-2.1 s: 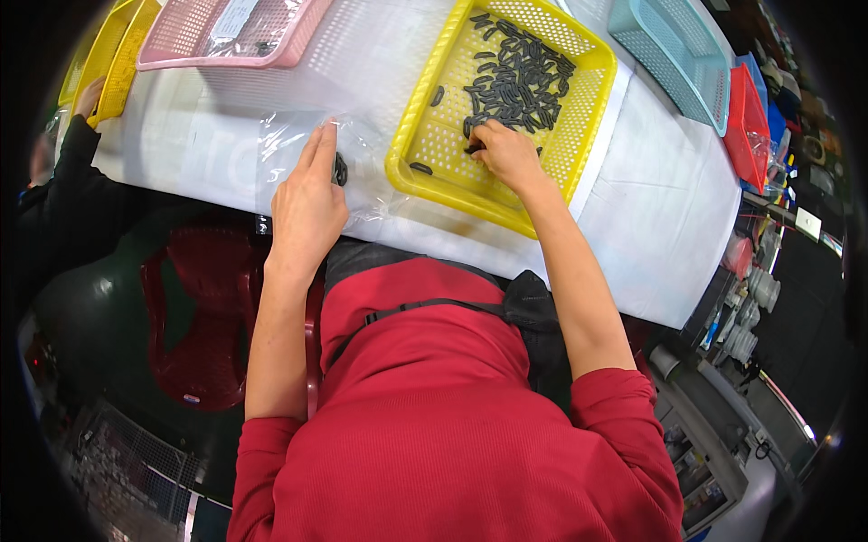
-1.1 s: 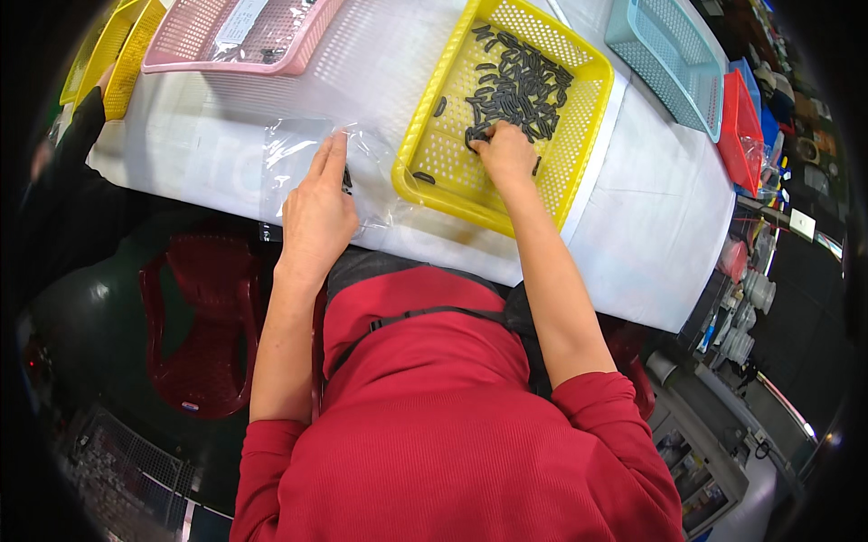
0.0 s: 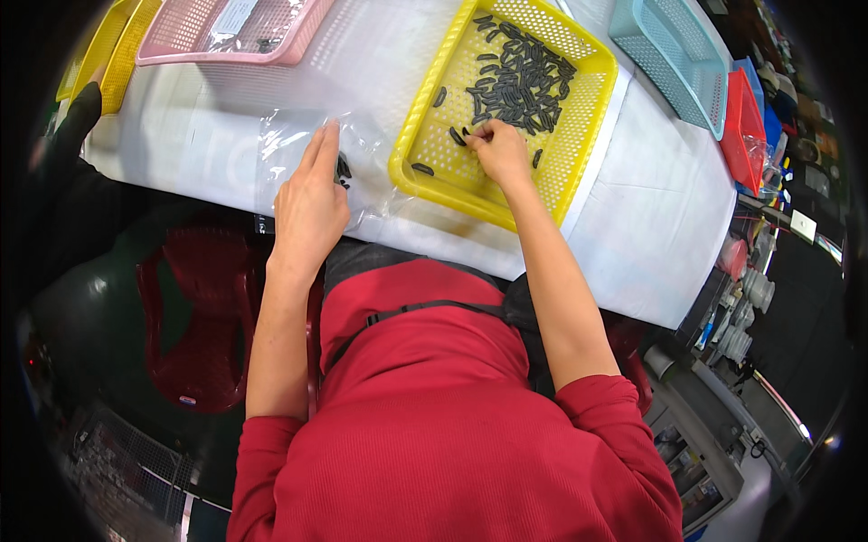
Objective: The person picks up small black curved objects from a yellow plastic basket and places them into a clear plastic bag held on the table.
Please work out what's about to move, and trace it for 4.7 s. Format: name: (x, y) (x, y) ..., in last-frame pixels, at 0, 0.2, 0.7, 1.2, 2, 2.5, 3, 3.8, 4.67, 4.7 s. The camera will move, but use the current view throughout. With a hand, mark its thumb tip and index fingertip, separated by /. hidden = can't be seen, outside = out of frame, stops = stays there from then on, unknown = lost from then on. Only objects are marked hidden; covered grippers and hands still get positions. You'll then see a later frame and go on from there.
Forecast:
small black curved piece: (457, 137) (452, 137) (377, 165) hidden hidden hidden hidden hidden hidden hidden
small black curved piece: (467, 133) (462, 132) (383, 166) hidden hidden hidden hidden hidden hidden hidden
small black curved piece: (422, 168) (422, 168) (422, 168) (422, 168) (421, 158) (347, 172) hidden hidden hidden hidden
small black curved piece: hidden hidden (486, 162) (486, 162) (486, 162) (486, 162) (481, 158) (388, 163) hidden hidden
right hand: (463, 142)/(475, 137) (453, 144)/(466, 133) (384, 177)/(395, 158) (450, 113)/(447, 100) (425, 164)/(431, 150) (358, 172)/(368, 163) (482, 162)/(493, 160) (388, 171)/(398, 161) (510, 152)/(519, 151) (509, 154)/(518, 152)

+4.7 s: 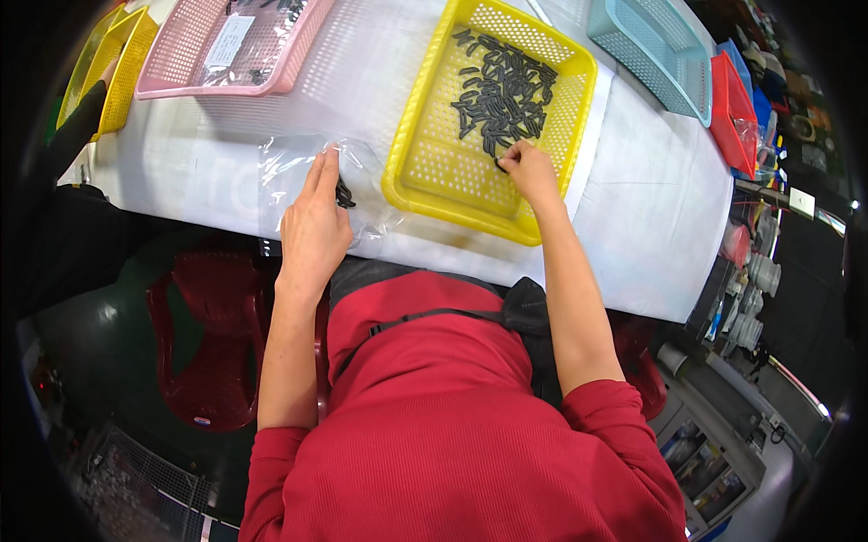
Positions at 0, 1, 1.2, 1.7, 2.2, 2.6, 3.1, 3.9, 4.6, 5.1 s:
small black curved piece: hidden hidden (494, 172) (483, 171) (348, 193) hidden hidden hidden hidden hidden
small black curved piece: hidden hidden hidden hidden hidden (486, 139) (478, 156) hidden hidden hidden
right hand: (501, 165)/(510, 162) (421, 167)/(425, 159) (492, 167)/(498, 168) (479, 174)/(487, 175) (364, 183)/(372, 172) (482, 148)/(497, 150) (476, 151)/(476, 156) (471, 142)/(464, 116) (478, 108)/(478, 105) (439, 134)/(447, 129)

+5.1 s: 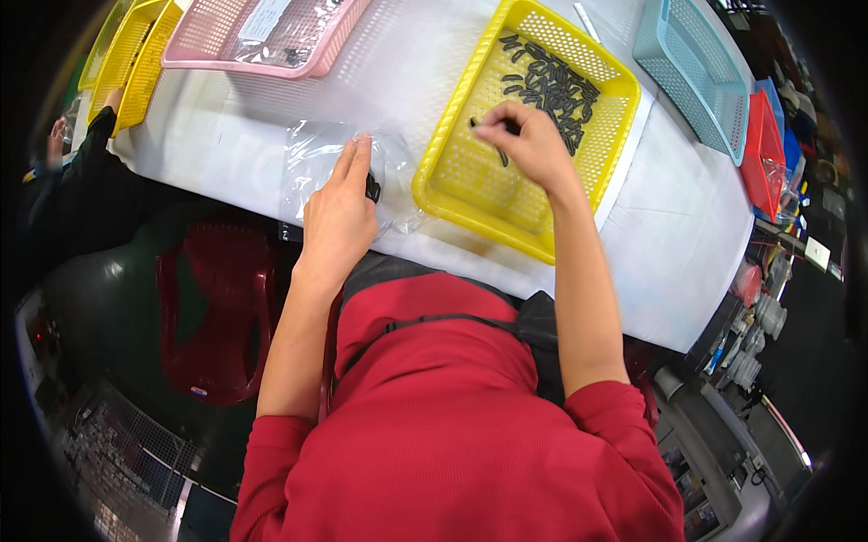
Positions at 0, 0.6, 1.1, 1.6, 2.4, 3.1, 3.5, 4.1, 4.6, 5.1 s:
small black curved piece: hidden (493, 129) (493, 129) (425, 164) hidden hidden hidden hidden hidden hidden
small black curved piece: hidden hidden hidden hidden (500, 159) (414, 183) hidden hidden hidden hidden
small black curved piece: hidden hidden hidden hidden hidden hidden (519, 155) (519, 155) (498, 151) hidden
right hand: (477, 140)/(485, 135) (507, 127)/(512, 124) (502, 126)/(505, 126) (429, 174)/(439, 165) (510, 152)/(514, 143) (423, 186)/(435, 180) (517, 145)/(523, 145) (534, 153)/(532, 151) (485, 164)/(492, 160) (493, 122)/(497, 113)

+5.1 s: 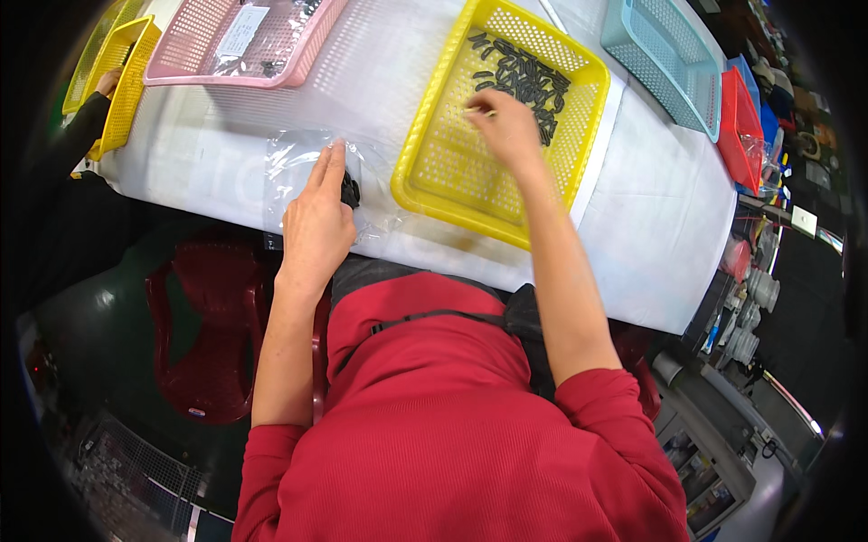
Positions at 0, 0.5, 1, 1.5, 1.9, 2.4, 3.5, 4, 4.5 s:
right hand: (463, 120)/(467, 111) (514, 116)/(516, 117) (499, 137)/(508, 133) (385, 163)/(390, 151) (494, 136)/(504, 128) (498, 155)/(502, 145) (506, 159)/(516, 160) (507, 169)/(519, 165) (509, 184)/(519, 181)

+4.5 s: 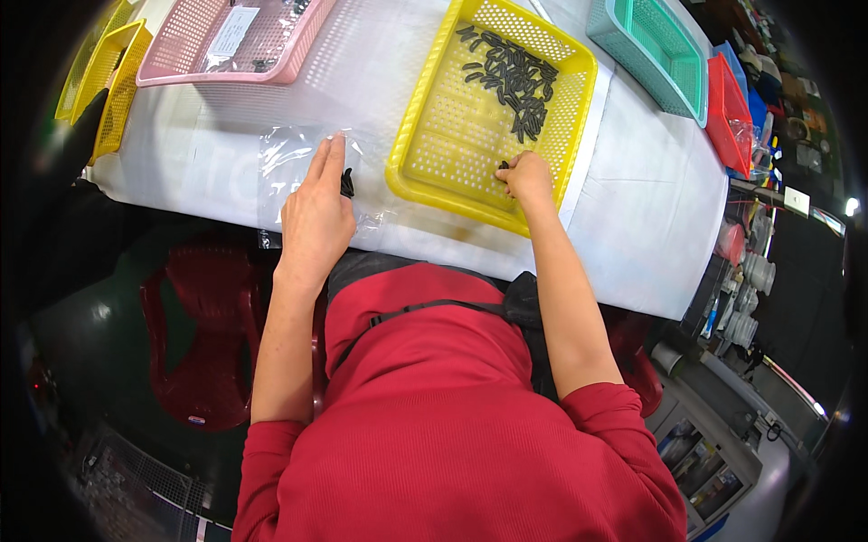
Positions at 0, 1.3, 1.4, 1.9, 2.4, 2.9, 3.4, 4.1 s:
clear plastic bag: (327, 183) (323, 165) (319, 158) (334, 134) stops
left hand: (328, 199)/(336, 137) (319, 193)/(325, 127) (317, 183)/(325, 114) (329, 151)/(342, 89) (329, 155)/(341, 88) (329, 157)/(338, 95) (329, 158)/(339, 93) (338, 151)/(346, 87)
right hand: (503, 173)/(512, 170) (476, 80)/(481, 76) (477, 87)/(479, 80) (469, 90)/(476, 81) (461, 50)/(457, 42) (474, 60)/(477, 50) (476, 76)/(479, 64) (427, 99)/(434, 78)

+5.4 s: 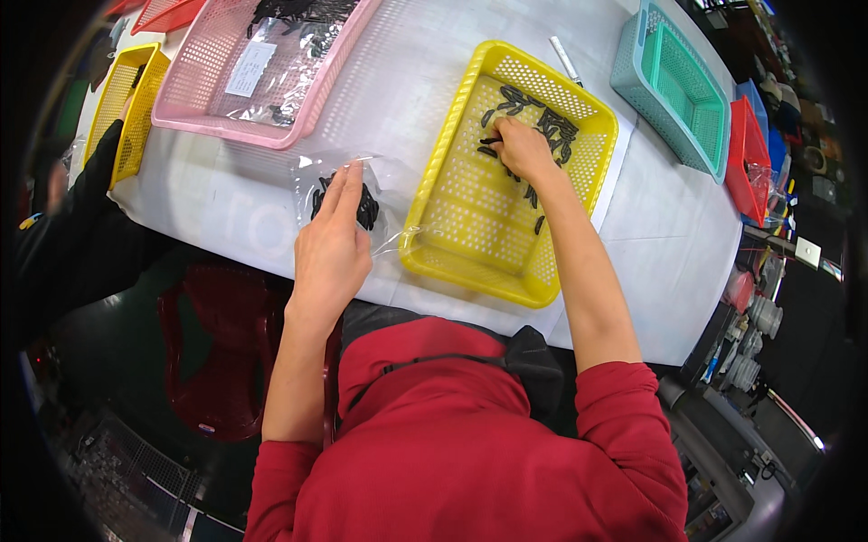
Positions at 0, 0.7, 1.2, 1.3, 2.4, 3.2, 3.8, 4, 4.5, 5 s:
small black curved piece: hidden hidden hidden hidden (510, 141) (404, 196) hidden hidden hidden hidden
small black curved piece: hidden hidden hidden hidden hidden hidden (500, 150) (499, 151) (497, 155) (471, 152)
right hand: (495, 144)/(500, 136) (488, 150)/(498, 143) (475, 119)/(493, 119) (475, 120)/(493, 119) (511, 145)/(519, 142) (402, 204)/(408, 188) (496, 160)/(515, 160) (495, 162)/(515, 157) (491, 164)/(504, 155) (454, 167)/(467, 156)

